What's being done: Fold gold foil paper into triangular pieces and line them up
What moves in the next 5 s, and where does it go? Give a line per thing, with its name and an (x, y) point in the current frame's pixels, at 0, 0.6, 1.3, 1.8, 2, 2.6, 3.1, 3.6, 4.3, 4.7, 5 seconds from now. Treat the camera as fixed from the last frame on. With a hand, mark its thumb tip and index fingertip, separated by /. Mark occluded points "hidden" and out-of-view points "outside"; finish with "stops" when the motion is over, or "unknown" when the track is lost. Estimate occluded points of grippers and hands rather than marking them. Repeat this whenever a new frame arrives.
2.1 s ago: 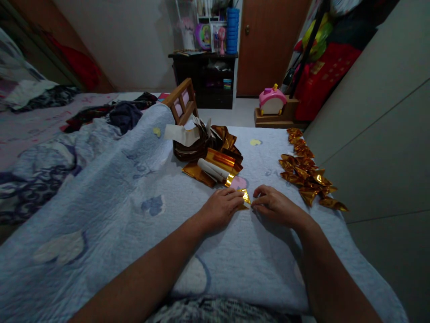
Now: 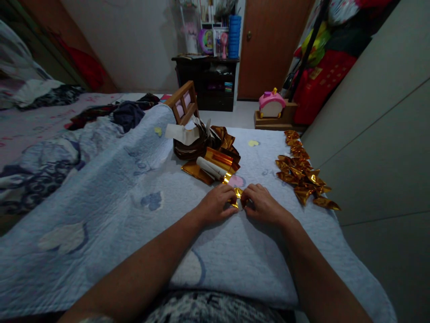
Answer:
left hand: (238, 210)/(237, 205) (238, 210)/(236, 204) (237, 203)/(238, 203) (235, 202)/(236, 203) (234, 202)/(234, 202) (231, 201)/(231, 202) (232, 202)/(232, 203) (233, 201)/(234, 200) (233, 198)/(231, 201) (235, 196)/(229, 198) (234, 195)/(229, 198)
right hand: (249, 206)/(243, 204) (247, 206)/(241, 207) (246, 201)/(245, 202) (246, 201)/(243, 203) (245, 202)/(242, 203) (245, 203)/(242, 204) (244, 200)/(242, 205) (244, 200)/(243, 203) (244, 198)/(244, 204) stops

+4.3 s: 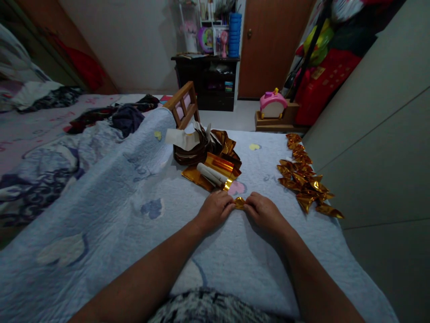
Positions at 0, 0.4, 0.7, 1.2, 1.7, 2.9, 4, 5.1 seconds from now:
left hand: (234, 205)/(233, 208) (236, 202)/(231, 205) (235, 202)/(230, 205) (231, 201)/(231, 202) (234, 205)/(236, 206) (231, 202)/(236, 203) (237, 207)/(239, 206) (235, 207)/(241, 201)
right hand: (245, 205)/(245, 211) (246, 204)/(248, 209) (247, 203)/(248, 209) (246, 203)/(249, 208) (245, 202)/(242, 203) (253, 205)/(247, 195) (245, 208)/(243, 200) (242, 206)/(242, 209)

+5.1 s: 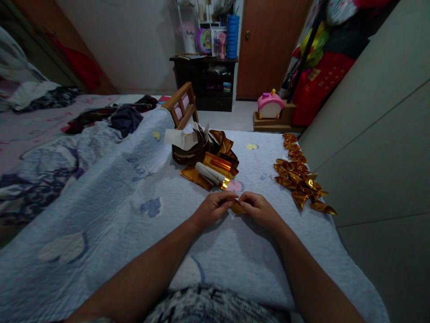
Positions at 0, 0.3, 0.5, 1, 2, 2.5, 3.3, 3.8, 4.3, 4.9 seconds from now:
left hand: (232, 204)/(238, 199) (233, 203)/(236, 200) (234, 201)/(233, 197) (230, 203)/(230, 195) (228, 204)/(230, 199) (230, 205)/(232, 201) (230, 204)/(232, 200) (230, 203)/(232, 201) (231, 203)/(232, 198) (229, 202)/(233, 205)
right hand: (240, 204)/(239, 207) (240, 201)/(240, 203) (238, 205)/(239, 205) (241, 208)/(238, 201) (242, 207)/(240, 204) (242, 207)/(240, 205) (241, 206)/(242, 203) (241, 205)/(241, 202) (240, 205)/(240, 201) (245, 198)/(247, 195)

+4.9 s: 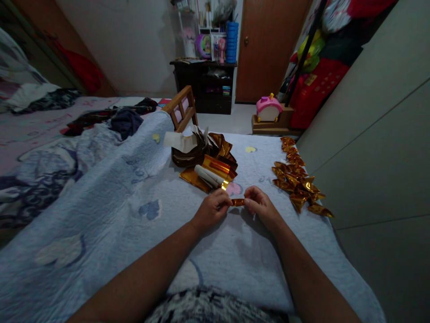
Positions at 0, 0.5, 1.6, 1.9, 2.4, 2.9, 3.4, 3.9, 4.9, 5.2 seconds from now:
small folded gold foil piece: (237, 202) (237, 201) (234, 204) (235, 205) (236, 204) (235, 206) (236, 200) (237, 198) (290, 185) hidden
left hand: (228, 205)/(232, 207) (231, 204)/(231, 204) (229, 203)/(229, 201) (230, 205)/(230, 203) (231, 205)/(231, 204) (231, 206)/(230, 205) (229, 203)/(231, 203) (226, 200)/(232, 202) (227, 204)/(239, 194) (229, 205)/(238, 197)
right hand: (243, 200)/(245, 198) (244, 201)/(241, 191) (241, 202)/(241, 202) (241, 203)/(242, 202) (241, 203)/(244, 201) (242, 204)/(244, 203) (245, 200)/(243, 200) (244, 198)/(245, 196) (293, 179)/(301, 182) (281, 180)/(286, 182)

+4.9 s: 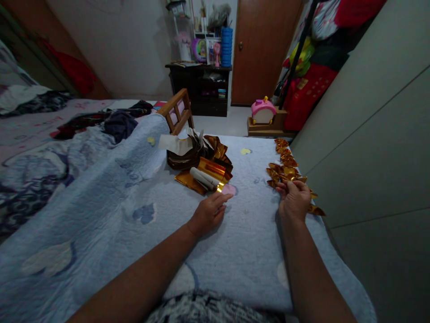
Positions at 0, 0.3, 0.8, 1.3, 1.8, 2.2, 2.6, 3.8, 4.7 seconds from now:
left hand: (223, 206)/(234, 196) (224, 207)/(234, 199) (216, 196)/(221, 191) (218, 194)/(220, 180) (209, 192)/(214, 188) (209, 191)/(213, 179) (209, 191)/(212, 180) (209, 192)/(213, 182) (210, 191)/(214, 185)
right hand: (286, 180)/(293, 183) (275, 181)/(280, 183) (253, 190)/(256, 189) (243, 197)/(242, 196) (235, 204)/(230, 199) (229, 206)/(220, 198) (223, 201)/(219, 198) (215, 187)/(210, 188) (217, 189)/(216, 192)

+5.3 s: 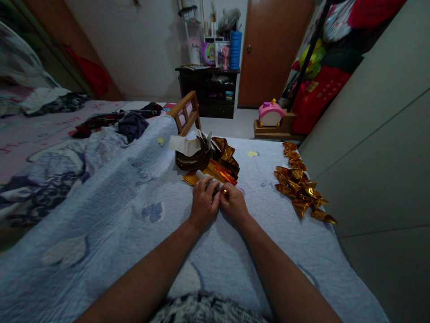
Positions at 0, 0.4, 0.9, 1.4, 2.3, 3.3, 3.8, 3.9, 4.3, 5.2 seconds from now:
gold foil sheet with white backing: (216, 179) (216, 180) (219, 180) (224, 186) (234, 181) (233, 193) (232, 194) (232, 193) (232, 203) (227, 195)
left hand: (218, 192)/(220, 183) (219, 191)/(221, 183) (218, 191)/(220, 182) (223, 197)/(225, 186) (218, 191)/(219, 182) (232, 207)/(233, 200) (227, 201)/(234, 195) (227, 200)/(234, 191) (229, 208)/(235, 188) (223, 195)/(225, 196)
right hand: (222, 195)/(222, 197) (223, 194)/(221, 195) (227, 194)/(226, 195) (230, 199)/(227, 200) (243, 194)/(240, 193) (241, 193)/(242, 196) (237, 198)/(241, 200) (236, 199)/(239, 199) (233, 205)/(232, 193) (235, 205)/(231, 197)

